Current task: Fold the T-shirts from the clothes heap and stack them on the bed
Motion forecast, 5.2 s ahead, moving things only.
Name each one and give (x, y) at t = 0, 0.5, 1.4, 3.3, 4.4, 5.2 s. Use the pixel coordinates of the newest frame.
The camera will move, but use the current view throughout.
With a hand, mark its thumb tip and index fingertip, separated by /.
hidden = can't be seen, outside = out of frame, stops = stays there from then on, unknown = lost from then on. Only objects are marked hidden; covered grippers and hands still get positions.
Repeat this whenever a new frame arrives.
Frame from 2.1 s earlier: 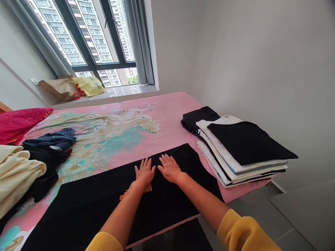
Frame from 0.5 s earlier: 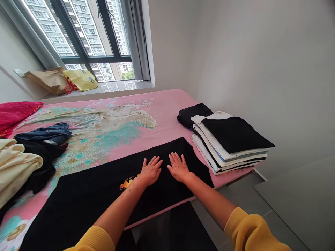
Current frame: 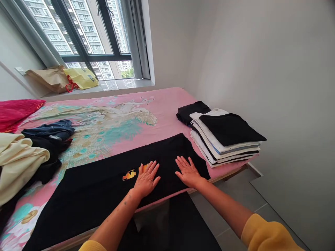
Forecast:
black T-shirt with orange logo: (119, 185) (119, 185) (128, 192) (148, 178) (151, 170) (151, 170)
left hand: (160, 176)/(161, 164) (124, 201)/(121, 186) (38, 235)/(35, 243) (115, 179)/(117, 170) (121, 185)/(119, 172) (119, 198)/(116, 183)
right hand: (176, 171)/(175, 159) (176, 180)/(174, 168) (72, 233)/(76, 210) (120, 174)/(118, 169) (93, 169)/(99, 162) (94, 166)/(102, 160)

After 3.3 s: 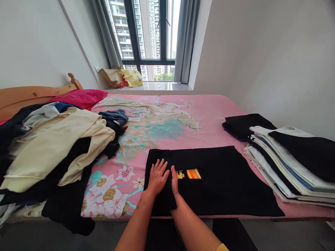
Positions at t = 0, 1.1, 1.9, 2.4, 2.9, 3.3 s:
black T-shirt with orange logo: (207, 181) (209, 173) (209, 173) (209, 173) (212, 185) (213, 184)
left hand: (168, 170)/(168, 162) (174, 179)/(172, 164) (174, 191)/(169, 174) (152, 232)/(149, 212) (147, 216)/(143, 211) (143, 217)/(142, 211)
right hand: (172, 167)/(167, 161) (147, 154)/(149, 149) (146, 152)/(151, 149) (171, 183)/(173, 169) (186, 211)/(179, 199) (187, 213)/(180, 198)

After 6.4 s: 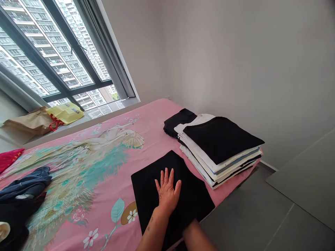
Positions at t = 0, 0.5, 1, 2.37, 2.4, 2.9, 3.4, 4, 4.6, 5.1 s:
black T-shirt with orange logo: (170, 195) (170, 195) (168, 194) (167, 188) (167, 190) (171, 193) (172, 195) (170, 198) (167, 201) (130, 214)
left hand: (178, 180)/(172, 170) (181, 178)/(174, 169) (185, 184)/(177, 171) (200, 205)/(193, 184) (200, 206)/(193, 185) (180, 243)/(173, 215) (161, 216)/(155, 197) (145, 202)/(140, 189) (143, 250)/(156, 224) outside/(135, 241)

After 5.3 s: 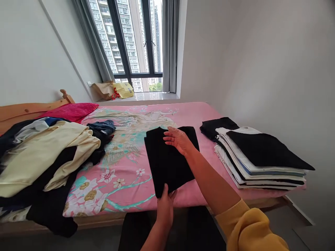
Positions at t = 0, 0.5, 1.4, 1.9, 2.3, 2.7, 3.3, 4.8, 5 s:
black T-shirt with orange logo: (169, 160) (167, 168) (170, 186) stops
left hand: (170, 187)/(167, 183) (159, 189)/(155, 188) (148, 212)/(149, 209) (148, 187)/(150, 187) (149, 165)/(157, 163) (152, 162)/(154, 163) (149, 167)/(151, 165) (139, 195)/(135, 188) (142, 210)/(137, 205)

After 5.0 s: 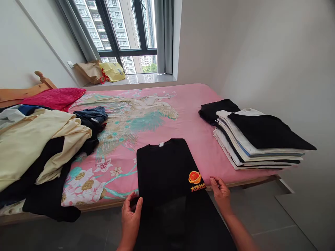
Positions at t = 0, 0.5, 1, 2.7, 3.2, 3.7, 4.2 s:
black T-shirt with orange logo: (167, 169) (167, 171) (168, 172) (186, 198) (265, 107) (256, 122) (258, 121)
left hand: (141, 197)/(135, 192) (149, 196)/(149, 193) (146, 202)/(147, 201) unknown
right hand: (211, 179)/(210, 178) (202, 183)/(201, 183) (202, 186)/(201, 185) (222, 180)/(220, 182) outside (296, 119)/(297, 123) (302, 122)/(306, 130)

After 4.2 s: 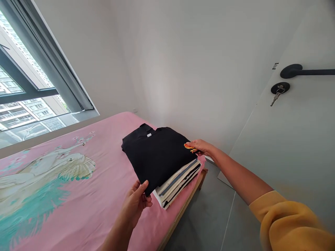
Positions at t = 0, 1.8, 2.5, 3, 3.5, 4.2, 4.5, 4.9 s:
black T-shirt with orange logo: (160, 155) (167, 155) stops

